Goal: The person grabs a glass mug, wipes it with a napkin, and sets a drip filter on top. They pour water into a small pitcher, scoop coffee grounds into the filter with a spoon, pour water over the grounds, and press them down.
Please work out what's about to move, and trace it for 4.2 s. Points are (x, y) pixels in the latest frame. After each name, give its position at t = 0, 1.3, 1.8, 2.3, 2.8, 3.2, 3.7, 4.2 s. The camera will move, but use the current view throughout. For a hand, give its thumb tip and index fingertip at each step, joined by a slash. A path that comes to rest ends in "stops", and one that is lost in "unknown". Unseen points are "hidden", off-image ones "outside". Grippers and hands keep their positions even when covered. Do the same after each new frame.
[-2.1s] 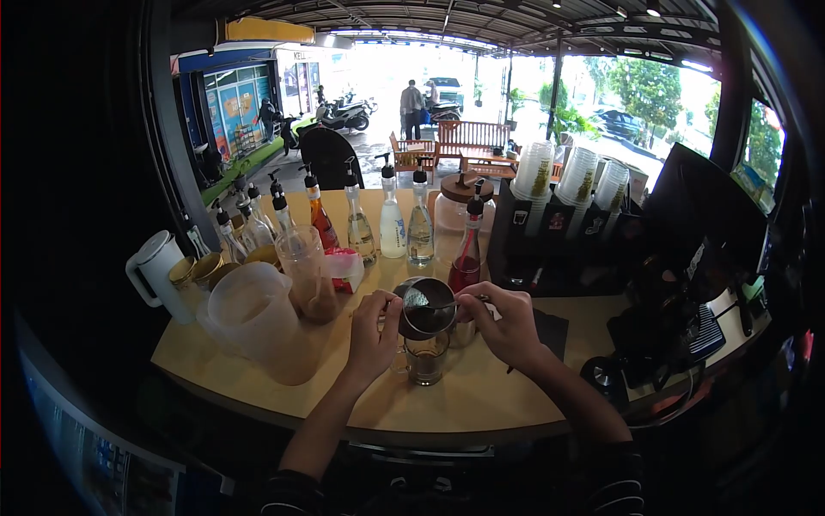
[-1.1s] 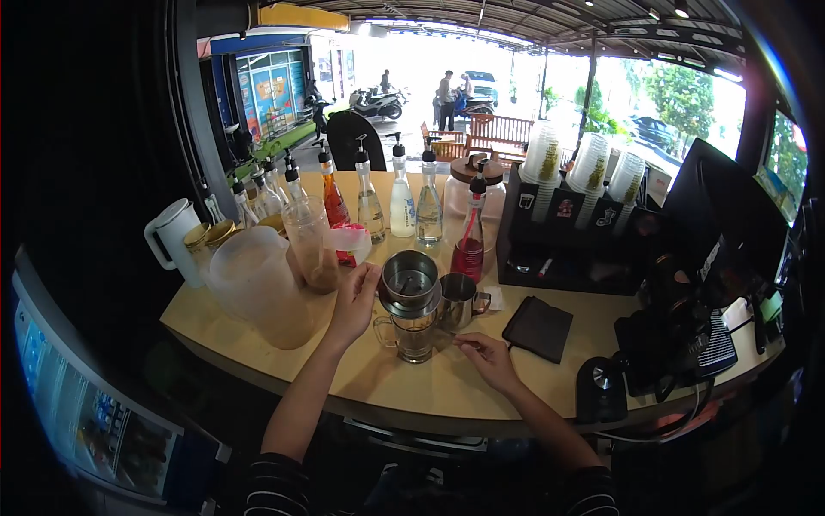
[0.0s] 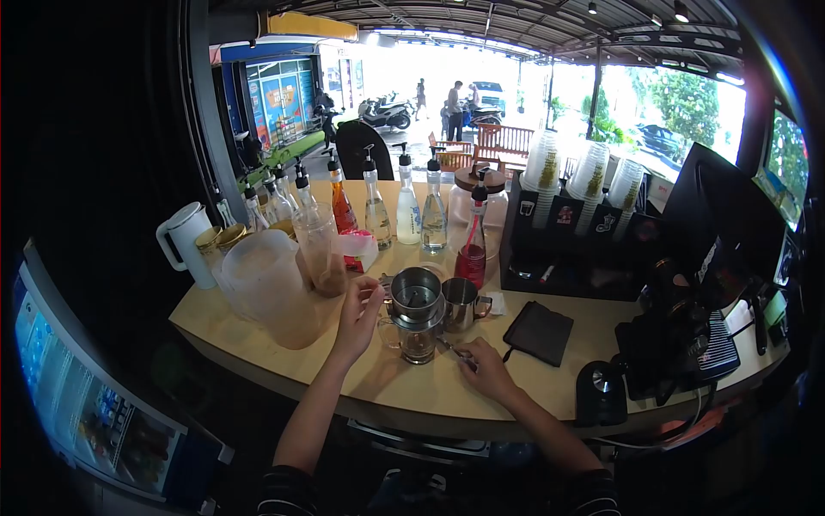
tall clear coffee container: (321, 252) (321, 252) (321, 252) (321, 252) (321, 252) (319, 248) (336, 251) (354, 271)
left hand: (382, 292)/(377, 284) (414, 328)/(369, 274) (308, 313)/(283, 291) (223, 283)/(210, 271) (225, 267)/(230, 267) (212, 269)/(213, 268) (350, 296)/(306, 260) (349, 297)/(316, 259)
right hand: (462, 364)/(459, 350) (467, 356)/(466, 346) (441, 347)/(448, 345) (314, 323)/(317, 317) (293, 287)/(296, 279) (320, 240)/(317, 233) (322, 265)/(325, 260) (322, 297)/(325, 288)

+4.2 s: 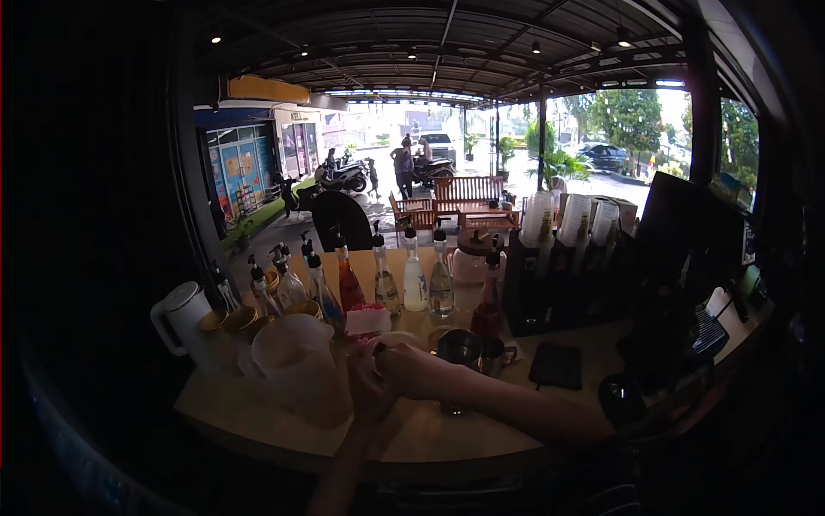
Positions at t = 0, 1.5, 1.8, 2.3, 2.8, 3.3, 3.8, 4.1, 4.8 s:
tall clear coffee container: (397, 346) (383, 363) (383, 361) (387, 350) (385, 359) (379, 356) stops
white plastic spoon: hidden hidden hidden (399, 352) (411, 328) (491, 333) (479, 325) (479, 325) (491, 341)
left hand: (403, 372)/(364, 340) (402, 374)/(364, 342) (403, 376)/(362, 342) (403, 376)/(355, 338) (408, 382)/(360, 349) (410, 378)/(371, 350) stops
right hand: (382, 376)/(381, 366) (369, 377)/(358, 346) (381, 373)/(373, 359) (418, 352)/(409, 347) (450, 329)/(443, 330) (518, 339)/(508, 330) (509, 336)/(497, 325) (506, 338)/(495, 325) (518, 358)/(507, 343)

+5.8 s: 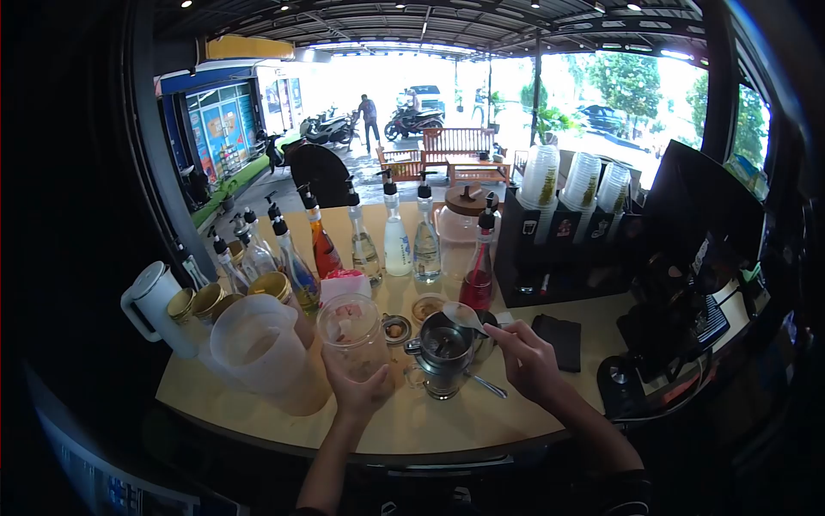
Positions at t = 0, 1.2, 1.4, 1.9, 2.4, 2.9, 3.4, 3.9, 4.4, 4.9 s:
small steel pitcher: (483, 334) (477, 334) (475, 335) (482, 338) (513, 316) (498, 309) (488, 305) (485, 305) (484, 303) (487, 296)
left hand: (387, 368)/(339, 335) (448, 372)/(408, 310) (450, 373)/(421, 321) (450, 375)/(428, 333) stops
right hand: (502, 344)/(489, 326) (500, 330)/(497, 328) (500, 330)/(497, 333) (503, 331)/(506, 334) (538, 299)/(548, 300) (510, 286)/(525, 281) (493, 284)/(509, 277) (487, 288)/(499, 279) (487, 284)/(500, 275) (487, 276)/(502, 268)

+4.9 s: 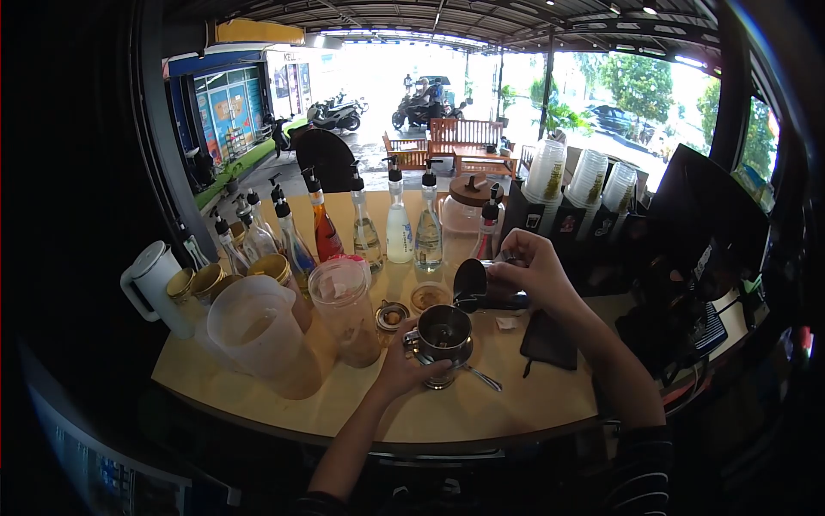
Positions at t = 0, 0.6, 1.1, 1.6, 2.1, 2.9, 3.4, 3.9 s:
metal spoon: (483, 377) (483, 377) (483, 377) (483, 377) (483, 377) (508, 310) (451, 320) (441, 329)
small steel pitcher: (487, 286) (489, 287) (483, 283) (495, 306) (475, 317) (464, 304) stops
right hand: (488, 266)/(503, 259) (492, 266)/(507, 258) (486, 263)/(501, 254) (513, 288)/(523, 286) (493, 309)/(498, 311) (527, 333)/(526, 329) (474, 330)/(467, 323) (468, 335)/(462, 328)

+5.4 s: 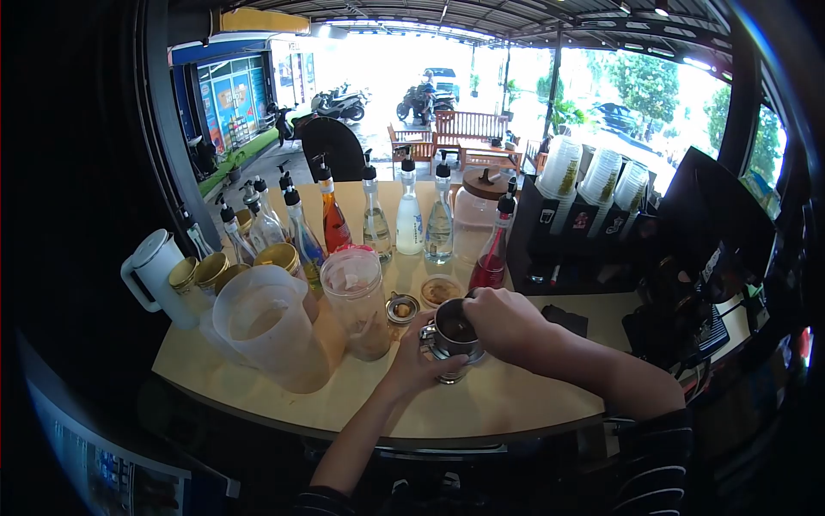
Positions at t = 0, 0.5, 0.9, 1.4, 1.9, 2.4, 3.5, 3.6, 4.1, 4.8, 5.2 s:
steel drip coffee filter: (458, 326) (458, 326) (460, 326) (464, 320) (471, 308) (469, 305) (467, 307) (466, 307) (464, 302) stops
metal spoon: (462, 317) (464, 317) (477, 317) (483, 318) (502, 302) hidden hidden hidden (487, 305) hidden hidden
right hand: (482, 332)/(476, 323) (487, 326)/(478, 318) (494, 315)/(482, 313) (496, 319)/(483, 317) (510, 312)/(505, 306) (504, 315)/(501, 310) (498, 312)/(496, 307) (499, 306)/(499, 301) (496, 309)/(496, 307) (499, 306)/(499, 303) (499, 298)/(496, 294)

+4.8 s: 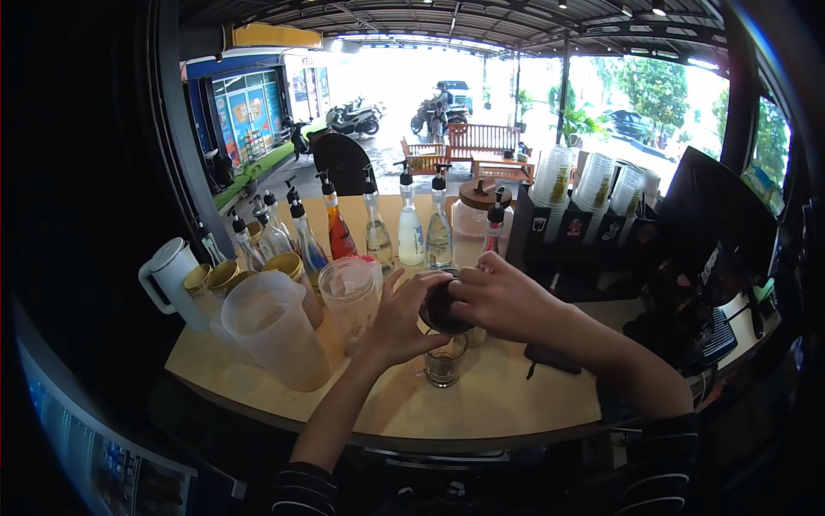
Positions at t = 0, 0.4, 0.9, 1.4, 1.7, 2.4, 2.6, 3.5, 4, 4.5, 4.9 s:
left hand: (450, 335)/(445, 275) (449, 334)/(441, 275) (451, 334)/(434, 274) (449, 339)/(434, 278) (450, 338)/(438, 279) (446, 339)/(440, 282) (445, 336)/(426, 280) stops
right hand: (474, 307)/(475, 305) (474, 300)/(471, 297) (473, 308)/(471, 303) (474, 314)/(473, 310) (480, 310)/(478, 305) (474, 314)/(471, 307) (471, 315)/(468, 308) (478, 318)/(477, 307) (476, 319)/(471, 308) (479, 324)/(474, 314) (467, 324)/(463, 314)

